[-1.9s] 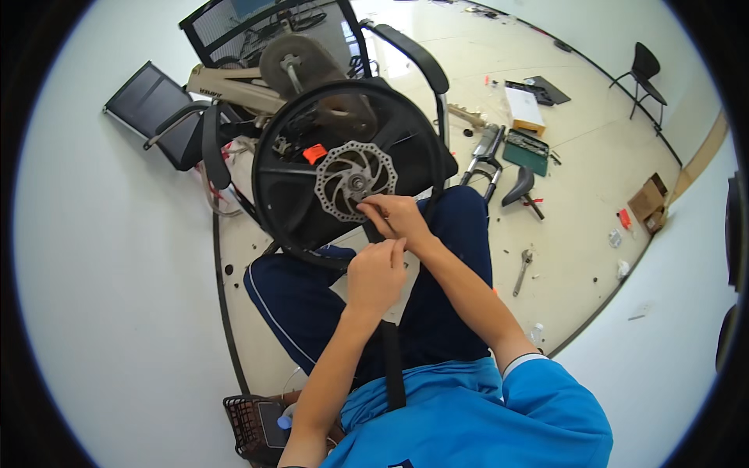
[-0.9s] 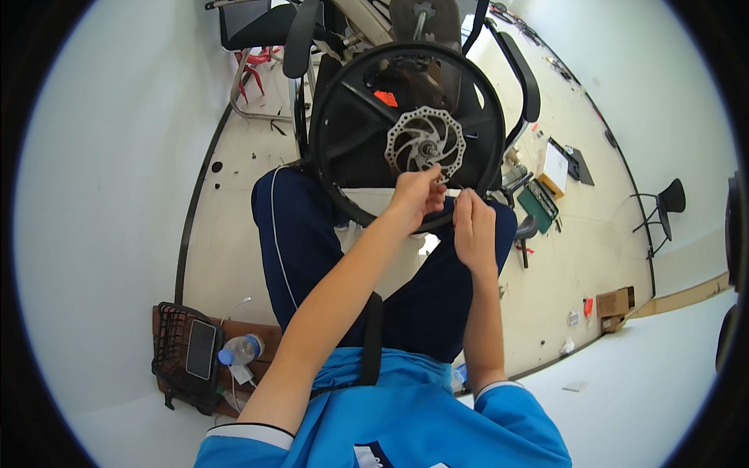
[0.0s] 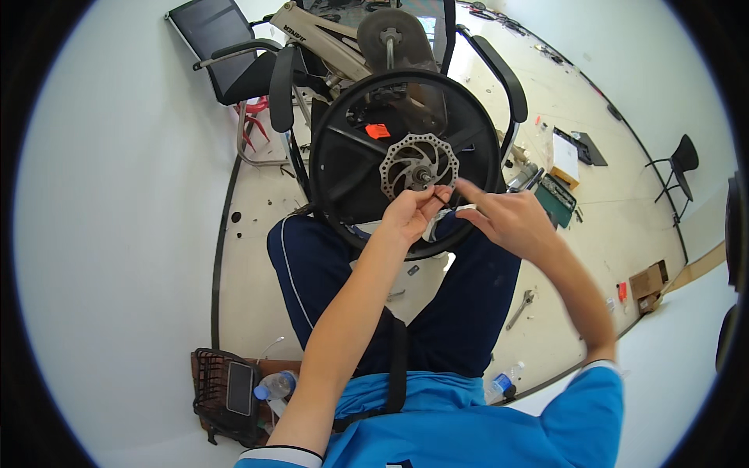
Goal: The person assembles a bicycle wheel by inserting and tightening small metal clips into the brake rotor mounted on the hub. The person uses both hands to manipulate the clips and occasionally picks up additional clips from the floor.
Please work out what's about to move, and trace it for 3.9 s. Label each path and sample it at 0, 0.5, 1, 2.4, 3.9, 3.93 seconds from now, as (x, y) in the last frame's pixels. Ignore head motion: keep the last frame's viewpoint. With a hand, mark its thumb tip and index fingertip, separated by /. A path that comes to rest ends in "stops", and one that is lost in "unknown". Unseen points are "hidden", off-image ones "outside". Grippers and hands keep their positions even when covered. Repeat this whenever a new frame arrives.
black L-shaped hex key: (445, 202) (435, 207) (430, 202) (429, 207) (436, 215) (436, 216)
right hand: (464, 215)/(458, 183) (444, 210)/(440, 193) (443, 229)/(430, 207) (453, 221)/(442, 213) (452, 235)/(452, 215) (449, 237)/(449, 217)

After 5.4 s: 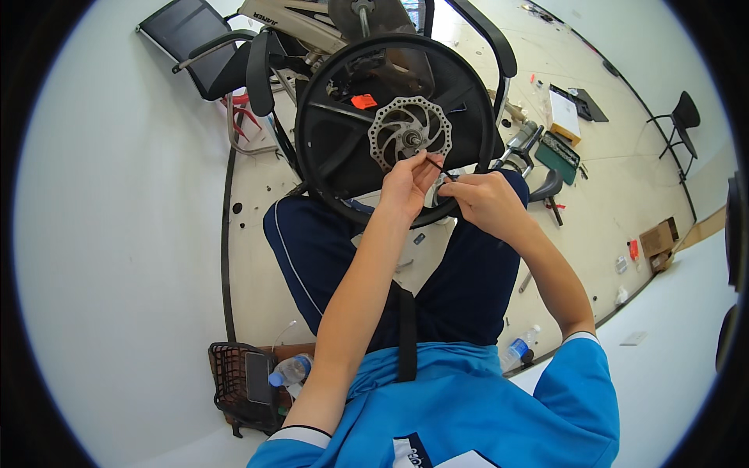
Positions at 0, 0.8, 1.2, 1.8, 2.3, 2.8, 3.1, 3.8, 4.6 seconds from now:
black L-shaped hex key: (440, 167) (424, 179) (429, 169) (431, 185) (427, 184) (432, 184) (434, 184) (438, 162) (433, 167)
left hand: (421, 151)/(429, 152) (412, 153)/(420, 153) (417, 150)/(425, 151) (427, 156)/(435, 171) (414, 154)/(429, 163) (421, 156)/(434, 165) (423, 153)/(436, 164) (416, 149)/(429, 148) (418, 150)/(427, 150)
right hand: (455, 194)/(440, 190) (441, 203)/(445, 183) (444, 191)/(441, 175) (444, 196)/(454, 158) (432, 210)/(437, 182) unknown

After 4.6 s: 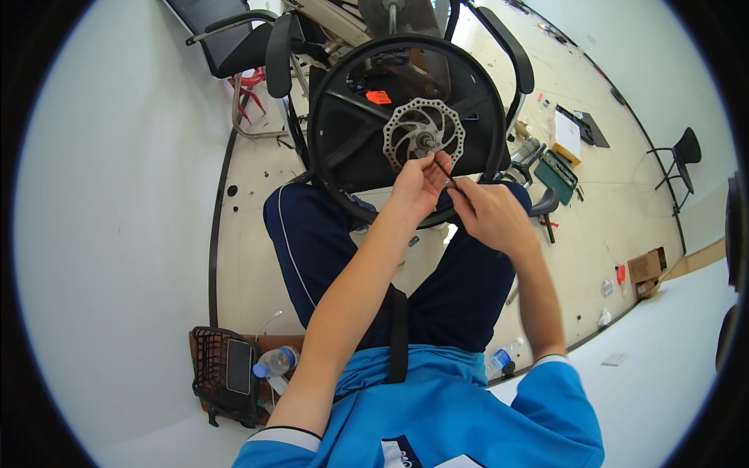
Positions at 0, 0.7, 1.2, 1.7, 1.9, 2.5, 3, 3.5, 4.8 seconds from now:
black L-shaped hex key: (444, 171) (445, 166) (464, 163) (460, 175) (459, 173) (454, 169) (437, 170) (359, 166) (382, 249)
left hand: (428, 153)/(437, 153) (430, 153)/(445, 152) (429, 153)/(445, 148) (440, 184)/(446, 166) (454, 191)/(472, 176) (446, 178)/(453, 173) (444, 170)/(440, 143) (368, 167)/(354, 148) (388, 209)/(392, 206)
right hand: (455, 196)/(457, 191) (447, 186)/(457, 166) (444, 157)/(448, 160) (435, 163)/(440, 166) (434, 174)/(440, 171) (424, 157)/(430, 155) (426, 162)/(429, 154) (425, 159)/(426, 151) (433, 197)/(442, 215)

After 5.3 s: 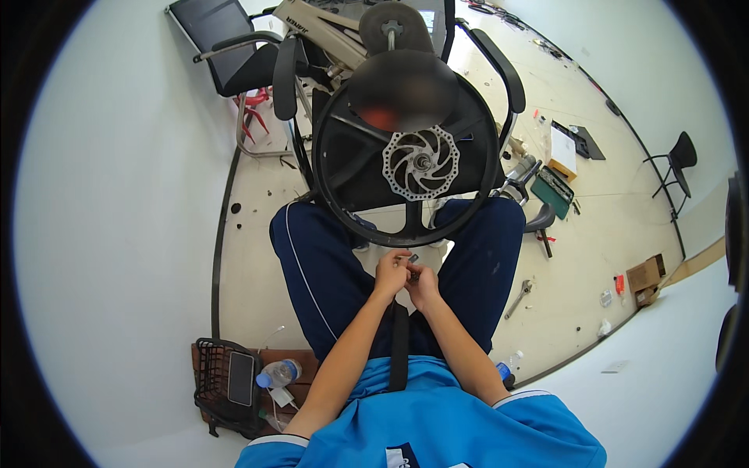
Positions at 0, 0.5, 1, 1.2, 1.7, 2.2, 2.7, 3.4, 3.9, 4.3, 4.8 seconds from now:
black L-shaped hex key: (398, 267) (397, 274) (396, 282) (396, 285) (379, 263) (373, 248) hidden hidden hidden hidden hidden
left hand: (406, 259)/(411, 255) (406, 253)/(411, 251) (403, 253)/(408, 250) (409, 234)/(404, 221) (392, 211)/(393, 201) (383, 178)/(393, 182) (392, 162)/(397, 172) (402, 196)/(404, 154) (397, 177)/(390, 147) (407, 184)/(396, 159) (412, 188)/(395, 167)
right hand: (415, 266)/(404, 263) (452, 245)/(443, 233) (465, 154)/(458, 149) (450, 163)/(441, 162) (463, 164)/(455, 166) (458, 162)/(446, 166) (470, 143)/(457, 150) (457, 150)/(463, 142) (451, 164)/(457, 161) (438, 137)/(445, 139) (406, 134)/(405, 137)

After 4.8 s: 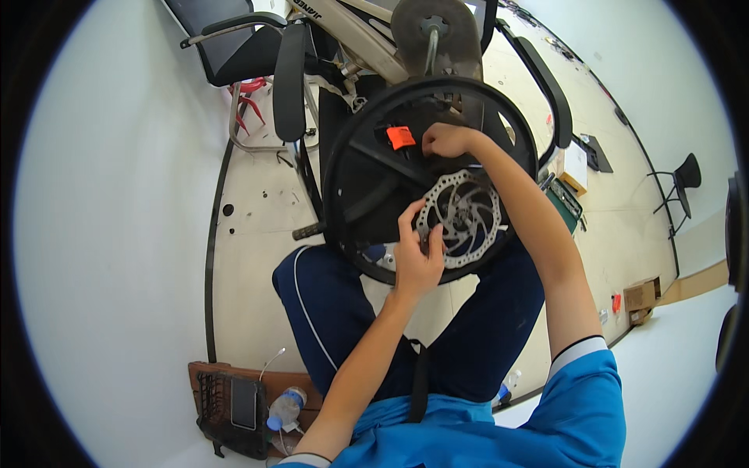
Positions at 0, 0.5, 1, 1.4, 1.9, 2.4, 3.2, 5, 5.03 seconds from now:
black L-shaped hex key: hidden hidden hidden hidden hidden hidden (441, 318) (468, 308) (469, 307)
left hand: (440, 229)/(422, 202) (438, 237)/(413, 214) (436, 236)/(414, 217) (435, 232)/(430, 235) (425, 224)/(417, 229) (374, 239)/(388, 257) (433, 325)/(434, 313) (429, 322)/(431, 315) (428, 321)/(431, 314)
right hand: (429, 151)/(426, 151) (430, 151)/(423, 146) (431, 147)/(424, 143) (465, 145)/(462, 138) (507, 231)/(503, 226) (452, 282)/(444, 278) (434, 307)/(433, 313) (476, 305)/(465, 306) (476, 307)/(466, 307)

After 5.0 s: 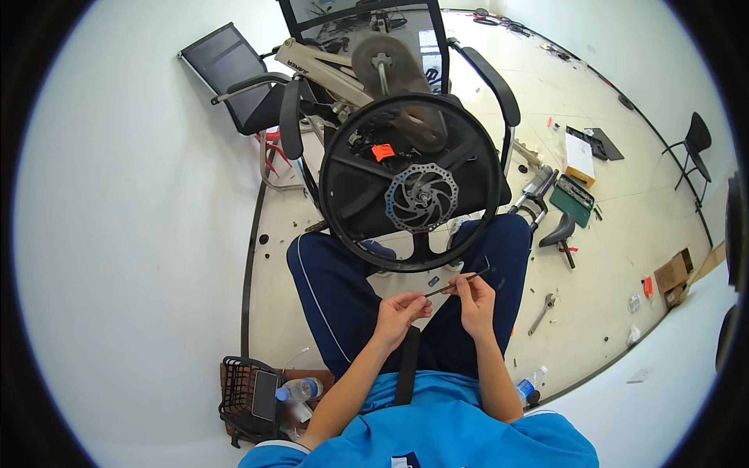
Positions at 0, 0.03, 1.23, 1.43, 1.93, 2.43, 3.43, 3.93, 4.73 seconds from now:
black L-shaped hex key: (456, 283) (457, 282) (475, 280) (476, 283) (487, 226) (467, 191) (449, 190) (447, 194) (457, 194)
left hand: (423, 300)/(427, 295) (422, 299)/(426, 294) (419, 248)/(418, 237) (420, 177)/(402, 157) (416, 167)/(402, 163) (419, 169)/(403, 160) (422, 168)/(407, 159) (420, 164)/(408, 160) (452, 199)/(452, 190)
right hand: (460, 276)/(452, 280) (460, 277)/(452, 280) (442, 282)/(439, 279) (440, 284)/(437, 281) (449, 224)/(448, 223) (437, 189)/(435, 184) (434, 188)/(433, 181) (433, 192)/(431, 187) (434, 194)/(439, 191)

